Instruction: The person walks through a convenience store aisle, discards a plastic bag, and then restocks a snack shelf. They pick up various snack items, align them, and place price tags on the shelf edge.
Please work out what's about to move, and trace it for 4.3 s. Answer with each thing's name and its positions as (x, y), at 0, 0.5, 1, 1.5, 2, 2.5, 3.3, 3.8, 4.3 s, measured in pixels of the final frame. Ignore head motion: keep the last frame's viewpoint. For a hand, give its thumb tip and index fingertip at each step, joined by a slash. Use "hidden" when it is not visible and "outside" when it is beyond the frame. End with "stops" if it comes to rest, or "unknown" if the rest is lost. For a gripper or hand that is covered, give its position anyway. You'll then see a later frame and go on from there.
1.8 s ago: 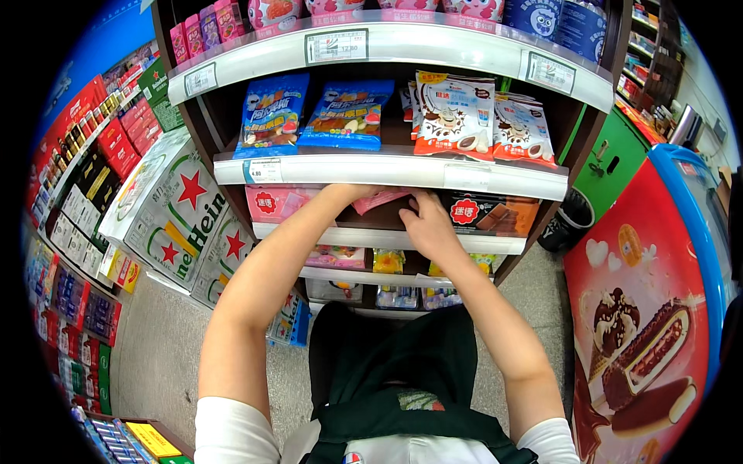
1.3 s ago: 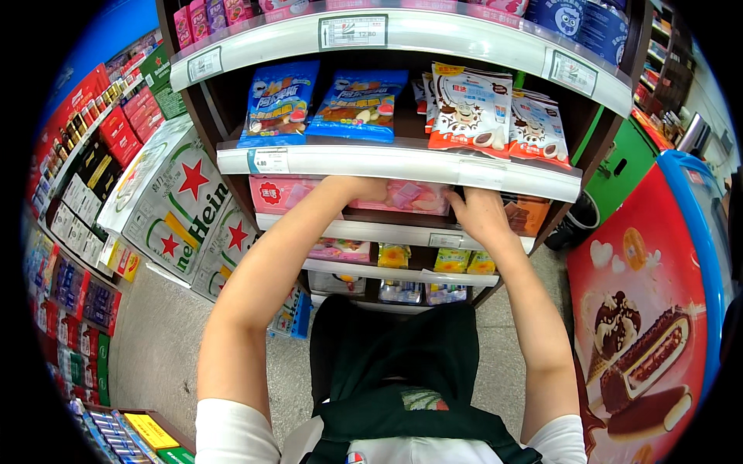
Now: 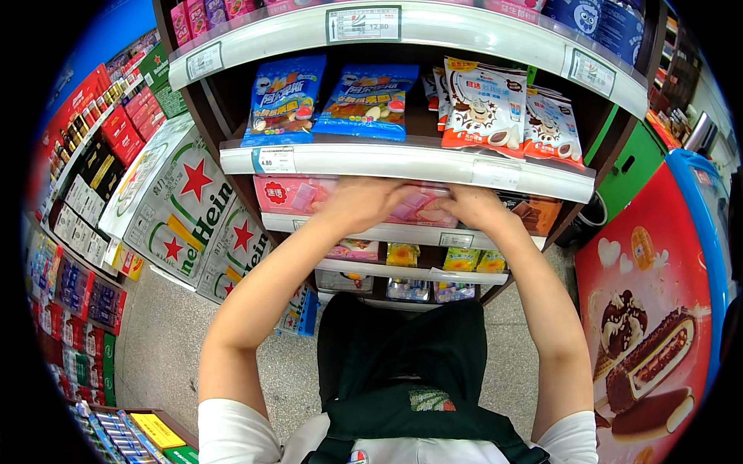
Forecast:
pink peach chocolate pack: (416, 204) (398, 202) stops
left hand: (410, 193)/(405, 170) (342, 140)/(341, 124) (368, 140)/(366, 122) (358, 153)/(356, 139) (368, 170)/(365, 155) (383, 182)/(377, 163) (416, 287)/(421, 276) (424, 284)/(427, 274) (429, 279)/(430, 269)
right hand: (431, 206)/(434, 175) (433, 206)/(431, 178) (428, 208)/(431, 178) (428, 203)/(435, 176) (430, 200)/(434, 173) (430, 203)/(433, 175) (460, 296)/(459, 280) (468, 295)/(465, 275) (460, 289)/(458, 273)

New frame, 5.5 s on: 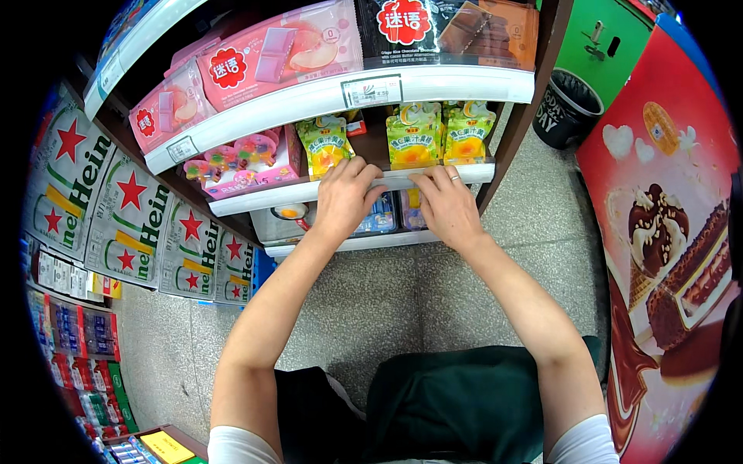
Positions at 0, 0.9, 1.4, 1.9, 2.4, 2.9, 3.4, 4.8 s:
yellow-green jelly pouch: (326, 148) (326, 148) (321, 150) (341, 158) (334, 164) (338, 165) (338, 165) (323, 158)
yellow-green jelly pouch: hidden hidden hidden hidden (341, 125) (341, 133) (359, 144) (363, 144)
left hand: (381, 189)/(376, 179) (388, 187)/(388, 177) (328, 162)/(308, 143) (333, 124)/(320, 109) (316, 110)/(333, 112) (336, 115)/(330, 104) (362, 132)/(361, 116) (331, 163)/(343, 115)
right hand: (429, 197)/(419, 178) (428, 193)/(418, 171) (353, 137)/(358, 124) (351, 91)/(352, 92) (339, 124)/(339, 125) (353, 152)/(370, 137) (378, 127)/(382, 104) (379, 125)/(370, 98)

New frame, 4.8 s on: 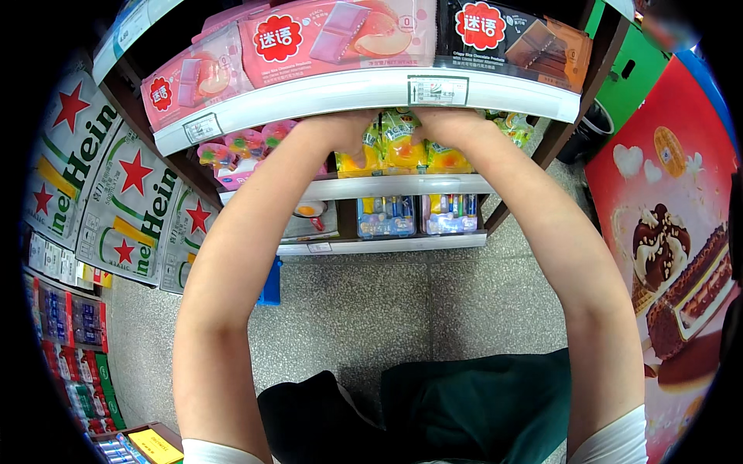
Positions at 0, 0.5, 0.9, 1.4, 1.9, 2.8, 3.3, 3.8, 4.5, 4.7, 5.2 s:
left hand: (363, 159)/(379, 110) (386, 131)/(381, 105) (430, 96)/(427, 87) (423, 100)/(423, 85) (412, 141)/(406, 104) (378, 357)/(384, 339) (311, 270)/(312, 272) (318, 257)/(315, 247) stops
right hand: (417, 126)/(409, 97) (437, 137)/(442, 106) (470, 147)/(482, 105) (454, 138)/(464, 103) (501, 155)/(516, 110) (474, 360)/(463, 336) (456, 307)/(453, 297) (375, 265)/(368, 249) (374, 266)/(368, 249) (374, 268)/(368, 249) (375, 273)/(367, 249)

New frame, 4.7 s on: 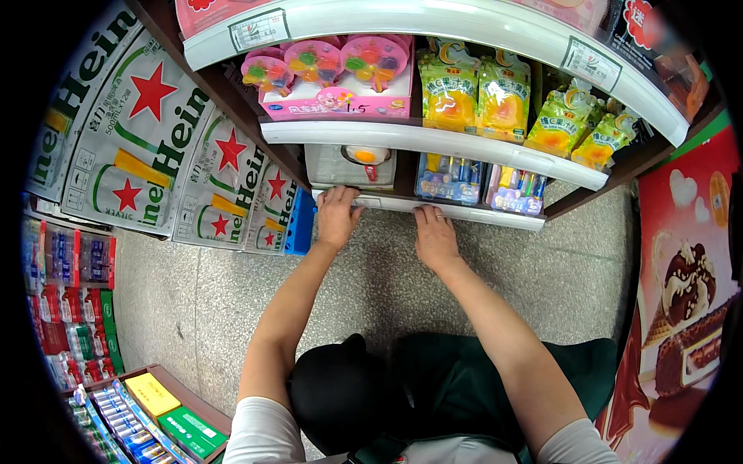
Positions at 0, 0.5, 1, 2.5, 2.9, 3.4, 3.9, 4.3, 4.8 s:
small white price tag: (369, 202) (369, 202) (369, 202) (369, 202) (369, 202) (369, 202) (369, 202) (369, 202) (424, 241)
left hand: (360, 209)/(358, 195) (360, 208)/(357, 196) (359, 208)/(358, 200) (359, 240)/(357, 230) (377, 283)/(378, 273) (406, 322)/(408, 300) (354, 206)/(356, 196) (353, 201)/(353, 197) (398, 234)/(400, 225)
right hand: (422, 233)/(418, 211) (422, 239)/(418, 211) (422, 239)/(418, 211) (433, 261)/(422, 234) (488, 310)/(483, 286) (502, 335)/(501, 307) (509, 338)/(507, 311) (507, 332)/(508, 308) (482, 296)/(476, 276)

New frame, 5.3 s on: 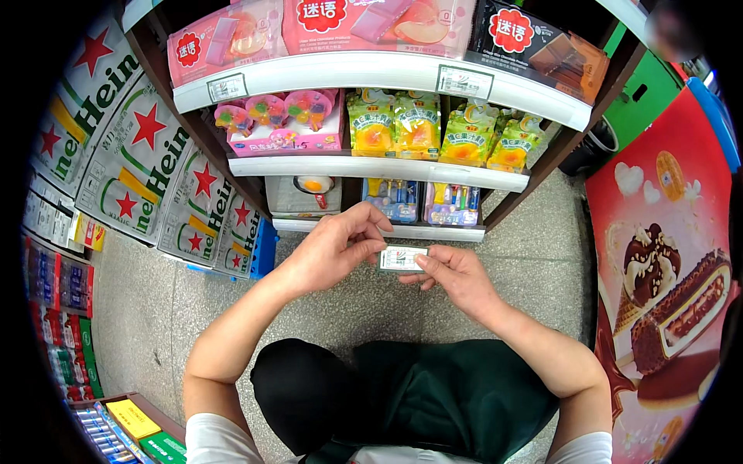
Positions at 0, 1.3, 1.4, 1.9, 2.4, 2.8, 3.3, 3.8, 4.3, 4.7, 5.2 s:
small white price tag: (404, 259) (415, 270) (415, 266) (424, 265) (420, 261) (421, 260) (453, 233) (474, 241) (459, 243) (443, 249) (443, 245)
toy frying pan with egg candy: (313, 186) (313, 186) (313, 186) (313, 186) (311, 186) (293, 213) (387, 208) (444, 208) (429, 217) (415, 218) (413, 215)
left hand: (380, 245)/(383, 230) (396, 259)/(399, 243) (393, 258)/(397, 243) (327, 206)/(316, 206) (328, 199)/(319, 201) (324, 232)/(332, 231) (378, 273)/(388, 289) (394, 236)/(402, 250) (387, 238)/(393, 254) (374, 239)/(380, 254) (373, 237)/(377, 257)
right hand: (418, 258)/(405, 262) (421, 244)/(410, 261) (433, 237)/(415, 251) (427, 255)/(425, 257) (425, 257)/(422, 255) (426, 255)/(421, 252) (470, 224)/(456, 215) (489, 227)/(485, 207) (483, 231)/(478, 219) (471, 238)/(463, 226) (469, 239)/(464, 225)

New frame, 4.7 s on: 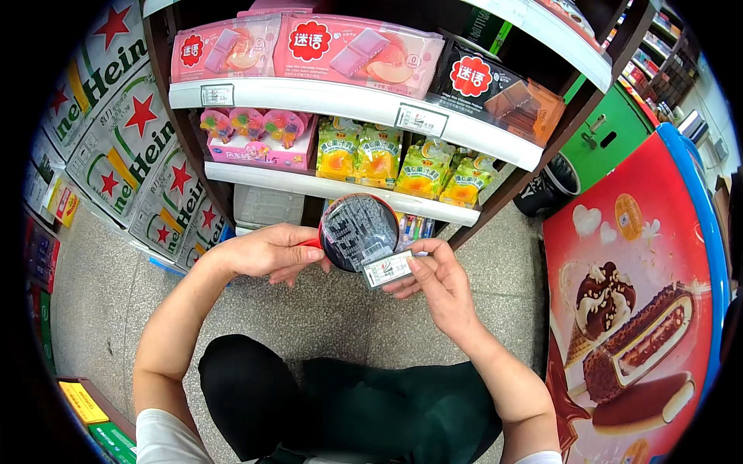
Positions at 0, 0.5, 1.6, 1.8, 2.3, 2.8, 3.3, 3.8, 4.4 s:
small white price tag: (388, 269) (387, 266) (383, 264) (385, 269) (380, 280) (372, 292) (370, 295) (360, 295) (303, 270)
toy frying pan with egg candy: (359, 233) (357, 231) (347, 230) (315, 233) (249, 220) (258, 194) (276, 197) stops
left hand: (324, 252)/(329, 267) (324, 250)/(326, 269) (319, 251)/(318, 268) (295, 249)/(298, 265) (257, 233)/(265, 243) (281, 206)/(273, 211) (291, 212)/(281, 215) (293, 220)/(281, 218) (292, 266)/(293, 263)
right hand: (414, 261)/(408, 250) (411, 261)/(409, 249) (408, 260)/(405, 240) (409, 264)/(397, 252) (390, 277)/(386, 272) (381, 289)/(377, 285) (378, 295)/(376, 291) (369, 291)/(365, 287) (311, 267)/(310, 265)

